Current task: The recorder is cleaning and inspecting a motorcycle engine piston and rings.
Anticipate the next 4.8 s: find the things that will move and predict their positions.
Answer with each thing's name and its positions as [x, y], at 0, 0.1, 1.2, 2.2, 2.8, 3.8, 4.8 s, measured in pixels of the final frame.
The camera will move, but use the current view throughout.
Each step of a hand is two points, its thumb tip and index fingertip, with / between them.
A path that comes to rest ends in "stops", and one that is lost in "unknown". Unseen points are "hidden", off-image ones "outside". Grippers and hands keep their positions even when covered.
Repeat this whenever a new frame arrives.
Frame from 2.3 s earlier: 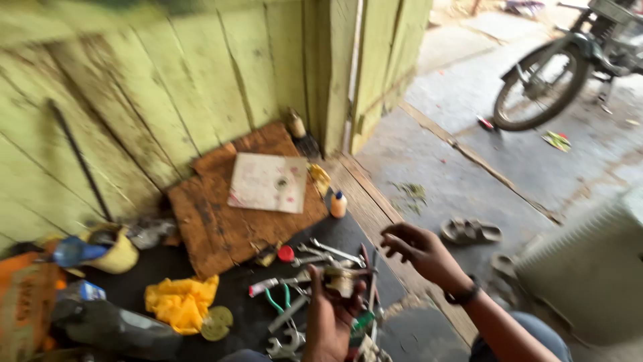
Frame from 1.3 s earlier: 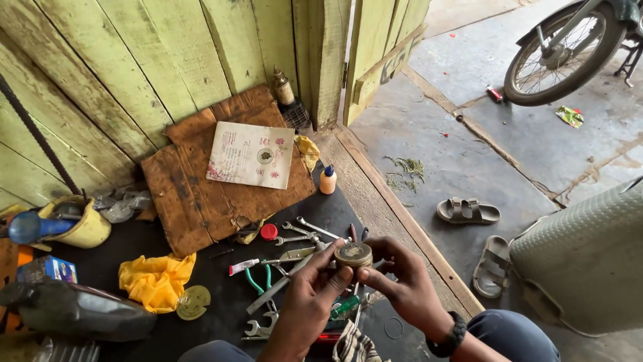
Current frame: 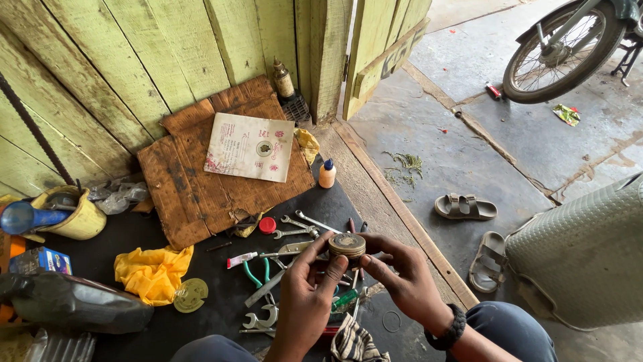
left hand: [343, 259]/[334, 235] [348, 261]/[335, 233] [355, 266]/[332, 234] [358, 268]/[335, 235] [352, 271]/[329, 239] [338, 265]/[321, 235] [340, 265]/[323, 233]
right hand: [363, 261]/[354, 238] [363, 261]/[354, 238] [369, 261]/[367, 229] [367, 266]/[368, 230] [363, 271]/[364, 235] [366, 265]/[357, 247] [367, 260]/[365, 242]

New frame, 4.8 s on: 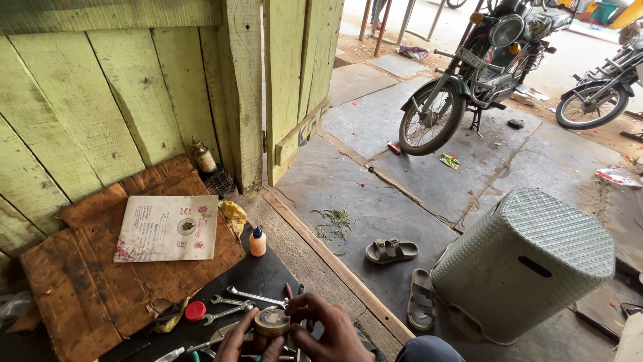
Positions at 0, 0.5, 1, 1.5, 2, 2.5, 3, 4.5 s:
left hand: [275, 339]/[255, 308] [272, 338]/[258, 312] [283, 344]/[272, 315] [284, 342]/[274, 318] [283, 341]/[270, 314] [281, 340]/[268, 315] stops
right hand: [294, 328]/[291, 310] [291, 324]/[288, 309] [293, 325]/[289, 309] [296, 323]/[296, 315] [298, 327]/[300, 328] [294, 328]/[300, 329] [295, 328]/[300, 328] [298, 334]/[293, 328]

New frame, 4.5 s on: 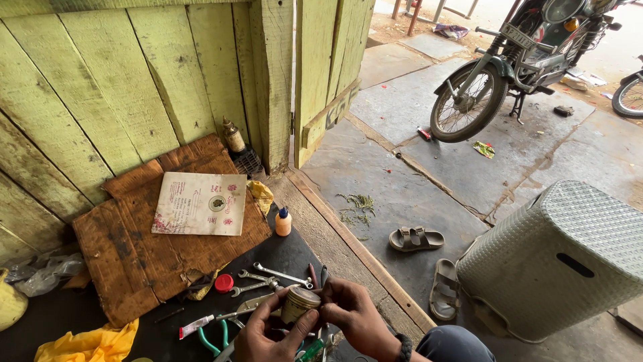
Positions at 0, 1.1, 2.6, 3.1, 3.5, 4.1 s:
left hand: [309, 311]/[290, 289] [306, 308]/[288, 291] [292, 307]/[286, 291] [298, 309]/[293, 290] [291, 304]/[284, 289] [296, 306]/[286, 287]
right hand: [324, 311]/[318, 305] [318, 303]/[320, 301] [316, 301]/[322, 297] [320, 302]/[323, 295] [316, 297]/[314, 301] [314, 300]/[305, 280]

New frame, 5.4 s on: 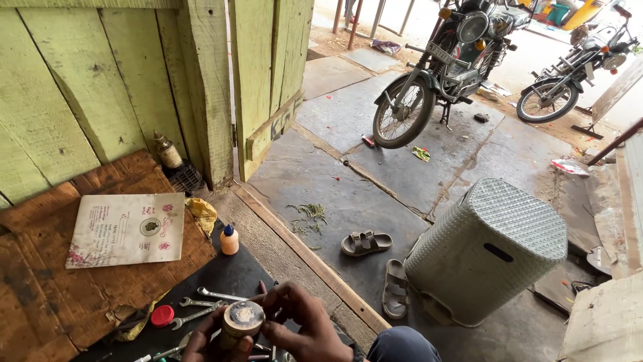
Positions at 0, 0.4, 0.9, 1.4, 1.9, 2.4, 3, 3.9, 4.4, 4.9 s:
metal engine piston with rings: [242, 322] [241, 319] [242, 317] [245, 316] [255, 327] [269, 334] [275, 334] [275, 333] [263, 333] [243, 322]
left hand: [245, 336]/[227, 311] [246, 338]/[226, 310] [245, 339]/[227, 306] [245, 336]/[227, 307] [264, 342]/[254, 336] outside/[267, 353] outside/[289, 361] [283, 360]/[284, 351] [276, 352]/[261, 333] [251, 341]/[233, 309]
right hand: [266, 326]/[267, 304] [267, 321]/[259, 296] [262, 324]/[256, 301] [264, 320]/[258, 297] [277, 306]/[263, 307] [282, 303]/[275, 321] [296, 339]/[271, 314] [290, 348]/[273, 320] [293, 355]/[275, 320] [264, 332]/[258, 303]

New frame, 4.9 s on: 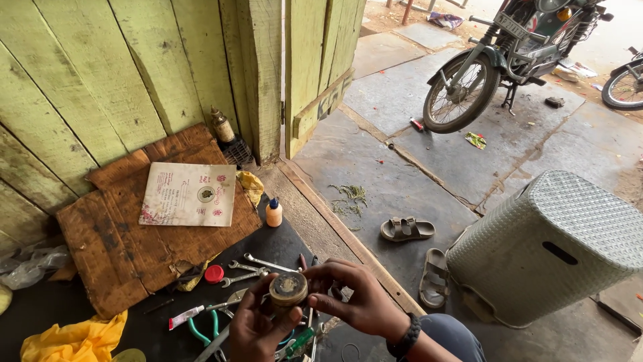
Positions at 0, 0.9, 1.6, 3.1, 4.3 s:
left hand: [294, 311]/[278, 279] [294, 304]/[285, 281] [296, 305]/[282, 281] [286, 297]/[294, 297] [273, 294]/[292, 295]
right hand: [309, 304]/[303, 276] [317, 287]/[327, 285] [310, 291]/[317, 289] [314, 301]/[311, 292] [316, 304]/[312, 293]

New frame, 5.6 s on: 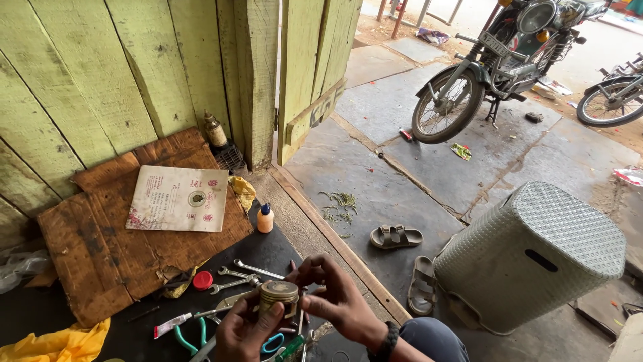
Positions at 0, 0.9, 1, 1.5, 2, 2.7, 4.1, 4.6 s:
metal engine piston with rings: [278, 299] [281, 294] [281, 293] [283, 290] [279, 286] [279, 287] stops
left hand: [273, 305]/[275, 292] [285, 314]/[271, 275] [286, 314]/[269, 274] [292, 315]/[270, 272] [284, 304]/[268, 271] [283, 304]/[270, 270] [282, 305]/[276, 270] [283, 307]/[270, 266]
right hand: [306, 298]/[301, 272] [297, 314]/[290, 281] [295, 312]/[290, 280] [299, 307]/[298, 277] [292, 302]/[290, 275] [292, 307]/[290, 274] [295, 308]/[294, 267] [302, 302]/[292, 274]

